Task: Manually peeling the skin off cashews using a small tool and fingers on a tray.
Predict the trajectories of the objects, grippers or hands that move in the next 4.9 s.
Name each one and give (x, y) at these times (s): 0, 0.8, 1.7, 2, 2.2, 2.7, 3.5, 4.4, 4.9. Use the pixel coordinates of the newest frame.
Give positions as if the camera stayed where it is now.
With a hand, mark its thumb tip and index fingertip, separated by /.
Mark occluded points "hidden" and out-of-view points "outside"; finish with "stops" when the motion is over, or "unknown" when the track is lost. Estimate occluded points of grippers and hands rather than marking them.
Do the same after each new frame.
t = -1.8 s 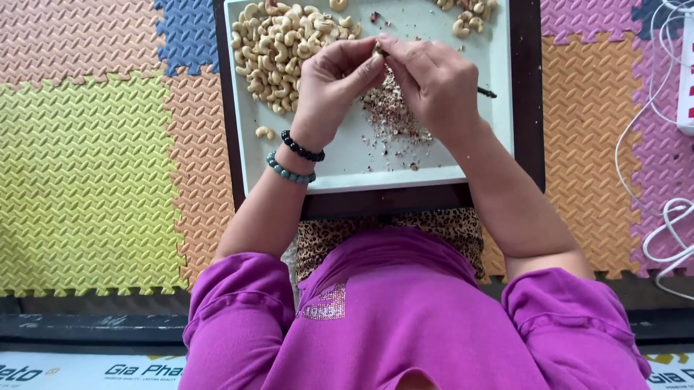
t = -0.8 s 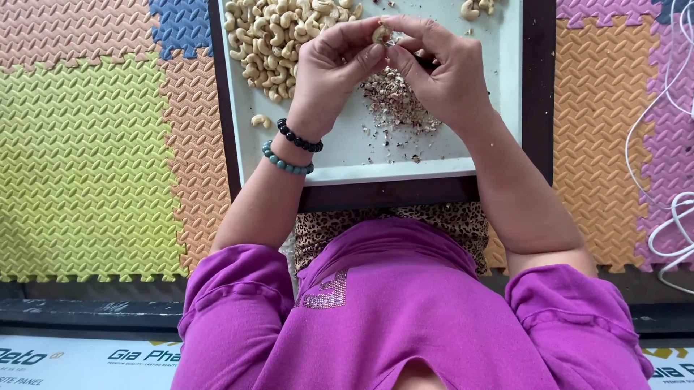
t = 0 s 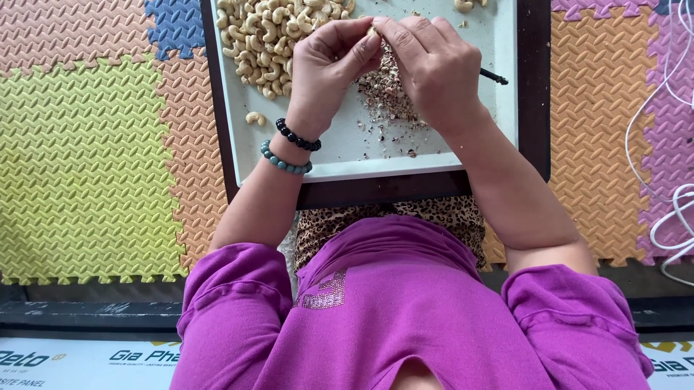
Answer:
small black peeling knife: (445, 58) (427, 53) (433, 57) (513, 43) (513, 43) (498, 35) (461, 11) (433, 51) (432, 55)
cashew nut: hidden hidden hidden outside (456, 4) (446, 6) (414, 26) (376, 20) (375, 23)
left hand: (371, 44)/(373, 23) (343, 23)/(368, 26) (351, 25)/(360, 43) outside/(304, 11) (309, 9)/(300, 5) (335, 15)/(338, 0) (405, 62)/(400, 14) (377, 41)/(372, 6) (369, 33)/(372, 7)
right hand: (388, 36)/(382, 14) (388, 34)/(382, 10) (381, 35)/(373, 22) (458, 4)/outside (458, 17)/outside (449, 12)/outside (417, 22)/outside (395, 44)/(387, 15) (393, 46)/(388, 16)

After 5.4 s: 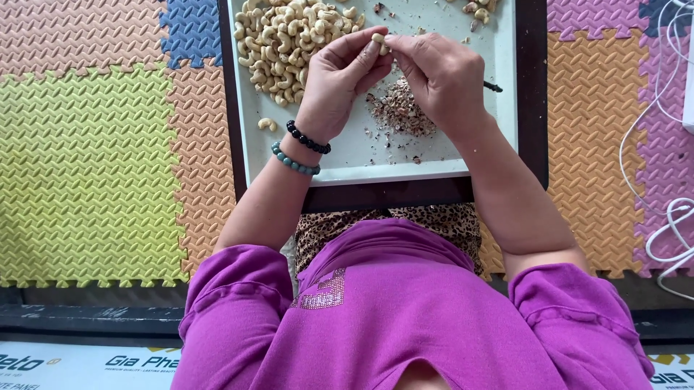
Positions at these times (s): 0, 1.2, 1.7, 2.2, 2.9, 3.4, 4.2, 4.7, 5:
small black peeling knife: (445, 67) (444, 65) (498, 23) (522, 46) (449, 63) (430, 68) stops
cashew nut: hidden hidden hidden (482, 19) (396, 60) (380, 36) (381, 39) stops
left hand: (372, 49)/(380, 30) (372, 52)/(382, 35) (359, 47)/(361, 28) (343, 30)/(348, 19) (390, 73)/(396, 56) (373, 52)/(379, 28) (376, 54)/(380, 30) stops
right hand: (394, 51)/(389, 37) (395, 46)/(389, 26) (470, 7)/outside (481, 27)/(494, 19) (397, 66)/(387, 32) (393, 51)/(386, 22) (397, 46)/(390, 25) stops

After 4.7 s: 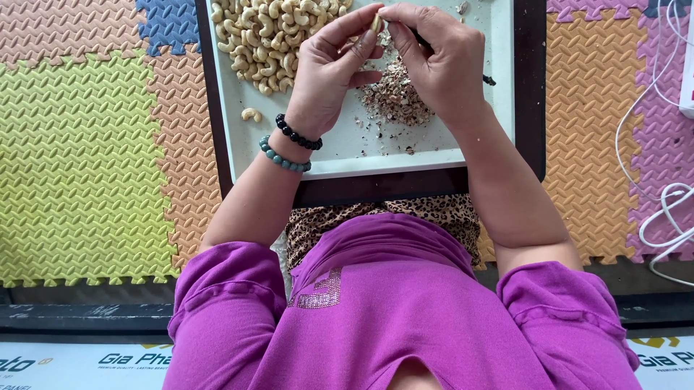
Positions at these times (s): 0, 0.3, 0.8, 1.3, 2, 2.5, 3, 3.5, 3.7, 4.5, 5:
left hand: (372, 39)/(375, 10) (370, 37)/(373, 8) (363, 32)/(368, 1) (366, 31)/(374, 7) (361, 28)/(370, 4) (356, 22)/(373, 15) (356, 23)/(373, 20) (360, 26)/(376, 24) stops
right hand: (390, 23)/(383, 8) (388, 29)/(385, 5) (390, 27)/(389, 4) (385, 27)/outside (392, 22)/outside (387, 28)/(378, 13) (386, 30)/(379, 16) (384, 35)/(374, 15) (384, 38)/(373, 19) (382, 41)/(374, 24) (380, 44)/(373, 22)

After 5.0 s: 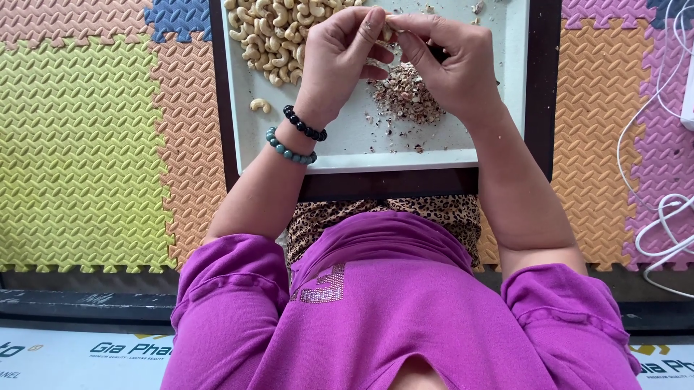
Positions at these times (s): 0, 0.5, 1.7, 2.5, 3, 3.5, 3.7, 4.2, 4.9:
small black peeling knife: (440, 54) (447, 57) (447, 49) (452, 53) (542, 30) (540, 32) (471, 26) (448, 38) (436, 48)
cashew nut: hidden hidden hidden hidden hidden hidden (424, 7) (397, 22) (384, 12)
left hand: (379, 20)/(389, 23) (378, 19)/(389, 20) (377, 24)/(385, 22) (371, 21)/(381, 20) outside outside (374, 18)/outside (388, 34)/(391, 17) (373, 24)/outside
right hand: (396, 41)/(391, 17) (393, 40)/(389, 21) (407, 25)/(403, 8) (400, 26)/(395, 6) outside outside (428, 4)/outside (390, 35)/outside (398, 34)/outside

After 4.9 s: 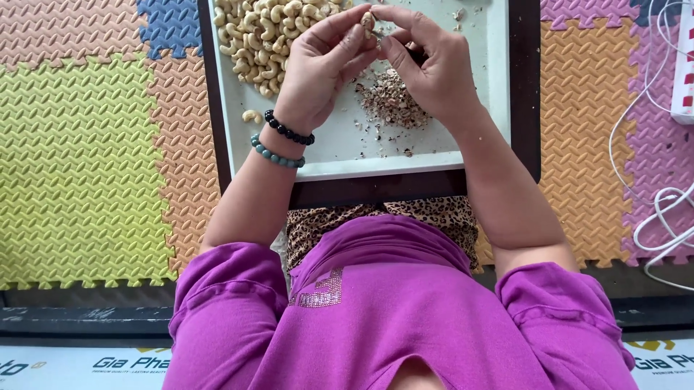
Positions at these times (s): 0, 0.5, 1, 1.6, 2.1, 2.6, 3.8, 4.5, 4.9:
small black peeling knife: (419, 56) (422, 57) (422, 58) (420, 58) (438, 58) (421, 62) stops
cashew nut: (369, 24) (375, 26) (373, 28) (373, 28) (378, 36) (373, 30) stops
left hand: (358, 35)/(365, 8) (370, 46)/(372, 12) (370, 44)/(372, 17) (368, 43)/(372, 15) (374, 47)/(378, 31) (371, 48)/(371, 16) (370, 46)/(372, 19) (371, 43)/(371, 10) (373, 47)/(375, 18)

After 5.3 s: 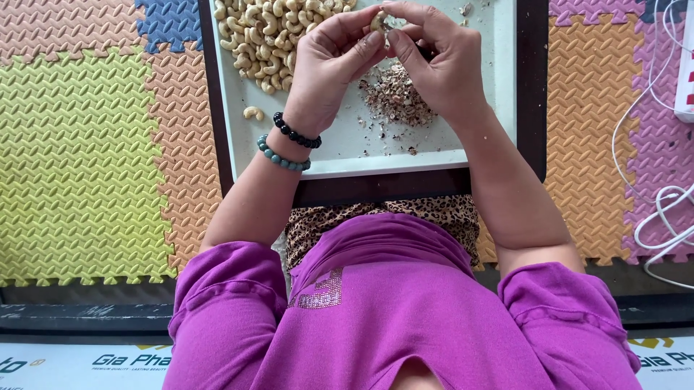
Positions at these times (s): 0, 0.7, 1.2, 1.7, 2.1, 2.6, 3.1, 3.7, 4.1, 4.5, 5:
small black peeling knife: (427, 52) (429, 53) (430, 54) (444, 54) (430, 56) (433, 57) (436, 54) (429, 62) (428, 60) (436, 59) (441, 52)
left hand: (375, 41)/(377, 11) (373, 41)/(379, 14) (375, 39)/(381, 7) (376, 41)/(380, 16) (372, 39)/(375, 8) (376, 44)/(379, 19) (372, 36)/(379, 11) (363, 32)/(370, 10) (362, 32)/(372, 12) (363, 34)/(375, 14) (371, 39)/(377, 15)
right hand: (388, 39)/(389, 5) (391, 38)/(388, 8) (388, 38)/(389, 3) (390, 30)/(386, 8) (389, 43)/(389, 7) (390, 38)/(388, 11) (397, 34)/(391, 9) (388, 55)/(387, 20) (383, 51)/(384, 19) (387, 38)/(381, 19) (401, 34)/(394, 13)

